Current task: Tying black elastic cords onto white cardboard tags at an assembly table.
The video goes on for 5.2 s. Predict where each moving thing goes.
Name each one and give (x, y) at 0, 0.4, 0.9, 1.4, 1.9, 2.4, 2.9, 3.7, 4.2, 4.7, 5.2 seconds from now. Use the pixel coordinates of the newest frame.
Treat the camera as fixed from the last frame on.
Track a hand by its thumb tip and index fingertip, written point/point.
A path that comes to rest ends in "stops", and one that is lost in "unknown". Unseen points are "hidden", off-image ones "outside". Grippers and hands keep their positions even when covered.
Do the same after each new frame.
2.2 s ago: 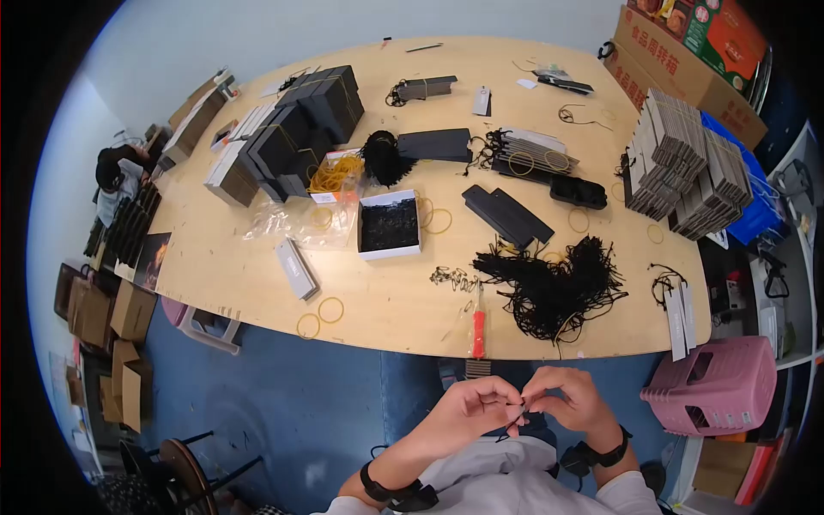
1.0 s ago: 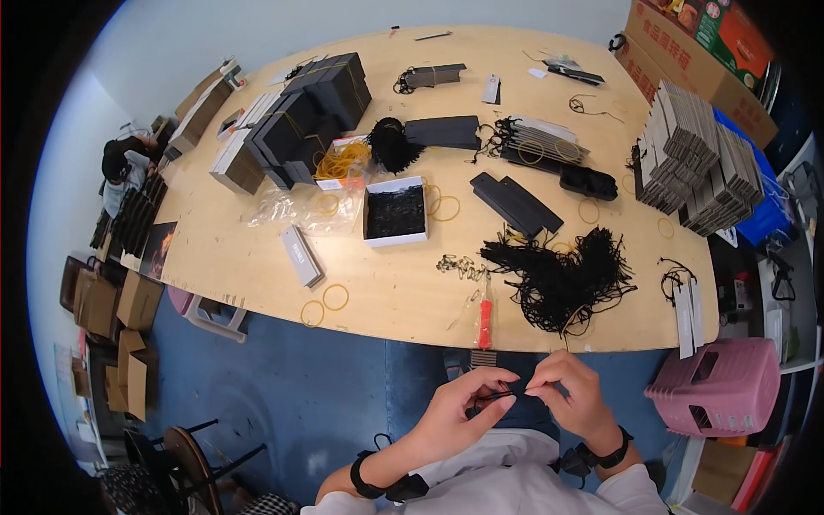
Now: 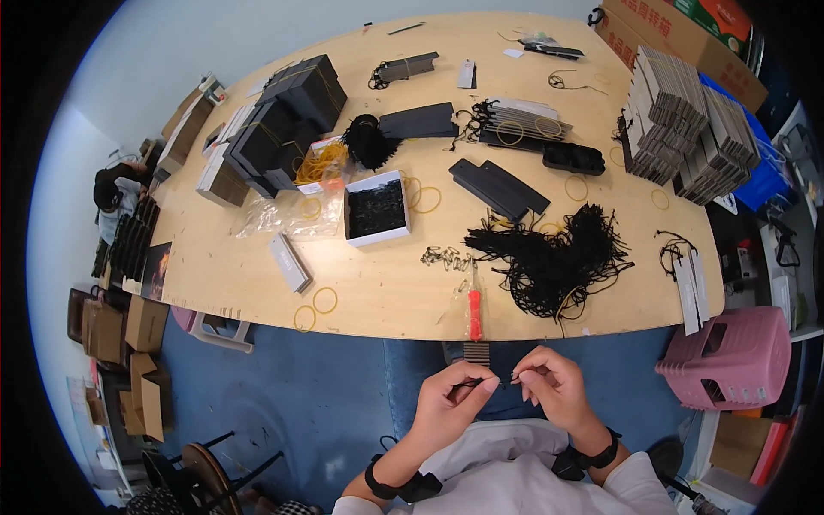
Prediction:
right hand: (520, 376)/(518, 373) (519, 383)/(516, 375) (516, 378)/(518, 378) (516, 395)/(508, 361) (514, 398)/(514, 385) (516, 389)/(517, 384) (513, 397)/(511, 383) (505, 395)/(500, 377) (503, 391)/(505, 381) (512, 391)/(517, 382) (510, 391)/(510, 384)

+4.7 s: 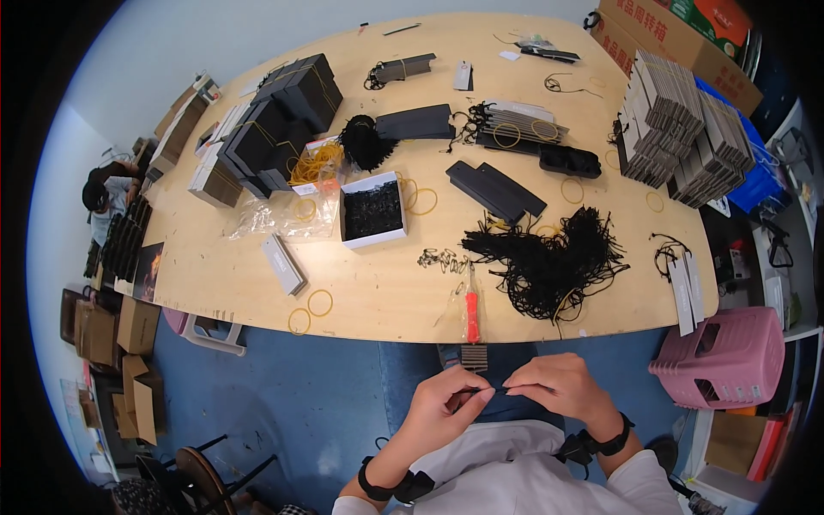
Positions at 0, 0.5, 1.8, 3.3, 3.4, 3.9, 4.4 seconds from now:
right hand: (511, 393)/(517, 384) (509, 392)/(509, 386) (501, 396)/(499, 388) (503, 390)/(503, 382) (501, 388)/(503, 383) (511, 388)/(504, 384) (501, 388)/(498, 375)

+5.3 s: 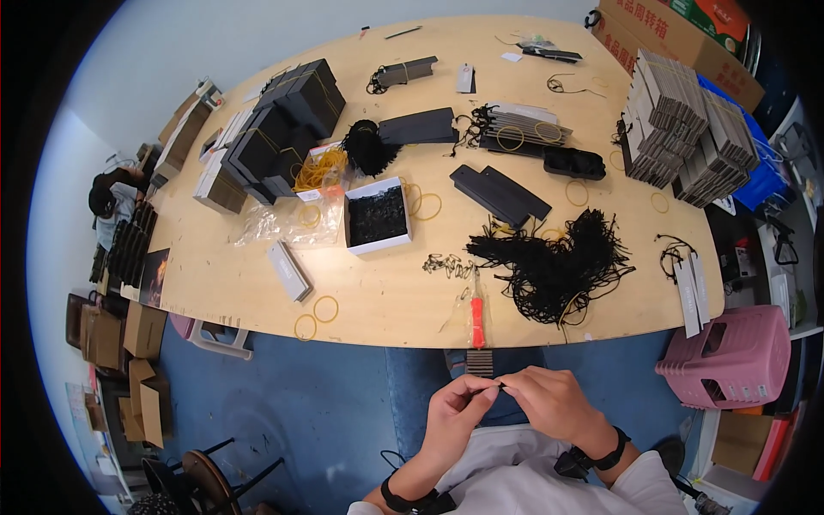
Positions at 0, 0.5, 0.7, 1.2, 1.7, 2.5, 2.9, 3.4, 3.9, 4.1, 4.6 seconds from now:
black elastic cord: (500, 385) (500, 385) (500, 383) (502, 386) (500, 385) (502, 390) (504, 403) (509, 390) (516, 365) (513, 362) (504, 374)
left hand: (492, 389)/(496, 384) (490, 389)/(495, 383) (492, 391)/(496, 385) (493, 391)/(495, 387) (491, 387)/(493, 384) (496, 396)/(498, 390) (490, 402)/(481, 391) (464, 408)/(469, 389) (472, 375)/(472, 367) (467, 376)/(470, 371) (465, 377)/(469, 373)
right hand: (512, 391)/(507, 380) (513, 391)/(505, 378) (513, 391)/(505, 378) (517, 388)/(514, 382) (513, 392)/(516, 383) (517, 399)/(516, 390) (519, 404)/(524, 394) (548, 388)/(548, 386) (557, 361)/(558, 359) (552, 360)/(553, 359) (530, 373)/(525, 371)

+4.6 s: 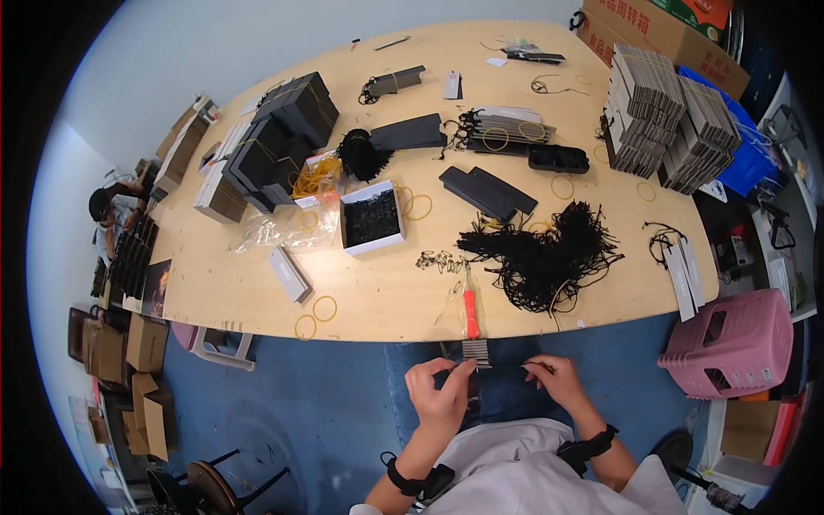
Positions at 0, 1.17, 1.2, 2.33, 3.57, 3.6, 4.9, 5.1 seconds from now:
black elastic cord: (502, 367) (487, 392) (487, 394) (492, 406) (518, 320) (518, 323) (511, 309) (566, 289)
white cardboard tag: hidden hidden hidden (525, 425) (591, 344) (588, 347) (596, 328) (629, 312)
left hand: (463, 370)/(466, 365) (472, 394)/(473, 389) (477, 398)/(477, 394) (471, 396)/(472, 390) (486, 311)/(489, 301) (488, 312)/(490, 302) (466, 299)/(464, 290) (514, 279)/(514, 269)
right hand: (528, 367)/(524, 366) (500, 394)/(499, 386) (497, 397)/(497, 389) (515, 424)/(491, 401) (623, 347)/(621, 339) (624, 347)/(620, 340) (630, 334)/(632, 321) (659, 320)/(660, 312)

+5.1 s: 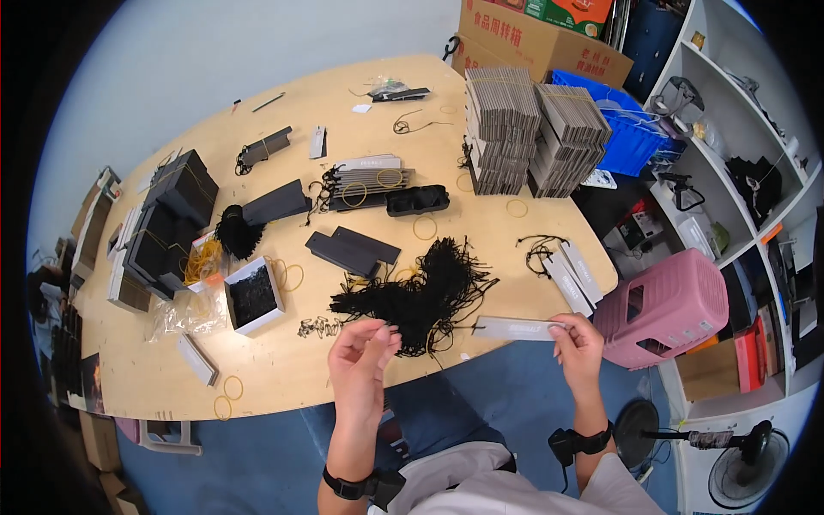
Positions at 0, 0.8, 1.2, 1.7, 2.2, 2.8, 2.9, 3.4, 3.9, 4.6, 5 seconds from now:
black elastic cord: (440, 328) (535, 251) hidden hidden hidden hidden hidden hidden hidden hidden hidden
white cardboard tag: (518, 330) (566, 287) hidden hidden hidden hidden hidden hidden hidden hidden hidden
bunch of white tags with black cords: (572, 278) (572, 278) (573, 277) (580, 274) (581, 273) (571, 248) (570, 244) (567, 262) (577, 261) (557, 272) (557, 272)
left hand: (383, 333)/(381, 324) (368, 368)/(370, 353) (361, 374)/(363, 362) (358, 378)/(361, 367) unknown
right hand: (552, 328)/(551, 321) (581, 311)/(591, 306) (578, 312)/(597, 299) (586, 296)/(598, 290) (587, 294)/(600, 281) (593, 275)/(597, 256) (592, 271)/(598, 250) (585, 290)/(595, 269) (594, 283)/(611, 260) (384, 346)/(382, 339) (376, 330)/(380, 330)

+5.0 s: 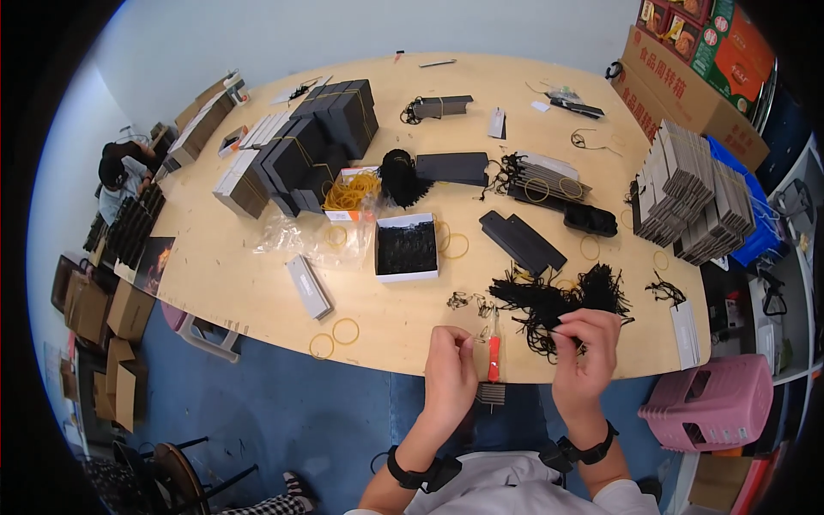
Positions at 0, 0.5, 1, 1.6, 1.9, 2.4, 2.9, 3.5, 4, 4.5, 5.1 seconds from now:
black elastic cord: (554, 335) (496, 350) (496, 359) (497, 372) (501, 370) (520, 333) (516, 358) (512, 375) (524, 404) (525, 392) (532, 410)
small black safety pin: hidden (485, 347) (490, 358) (492, 367) (498, 367) (419, 331) hidden hidden hidden hidden hidden
left hand: (469, 342)/(462, 340) (482, 355)/(476, 349) (494, 360)/(487, 358) (490, 368)/(493, 364) (498, 372)/(497, 369) (411, 326)/(412, 330) (515, 409)/(510, 406) (503, 394)/(503, 390) (520, 416)/(522, 413) (520, 402)/(522, 394) (530, 416)/(530, 409)
right hand: (552, 331)/(561, 333) (500, 356)/(503, 342) (500, 356)/(502, 351) (503, 370)/(504, 366) (502, 370)/(503, 365) (634, 328)/(633, 325) (539, 372)/(538, 367) (519, 409)/(528, 404) (528, 403)/(528, 397) (530, 402)/(534, 399) (533, 413)/(537, 407)

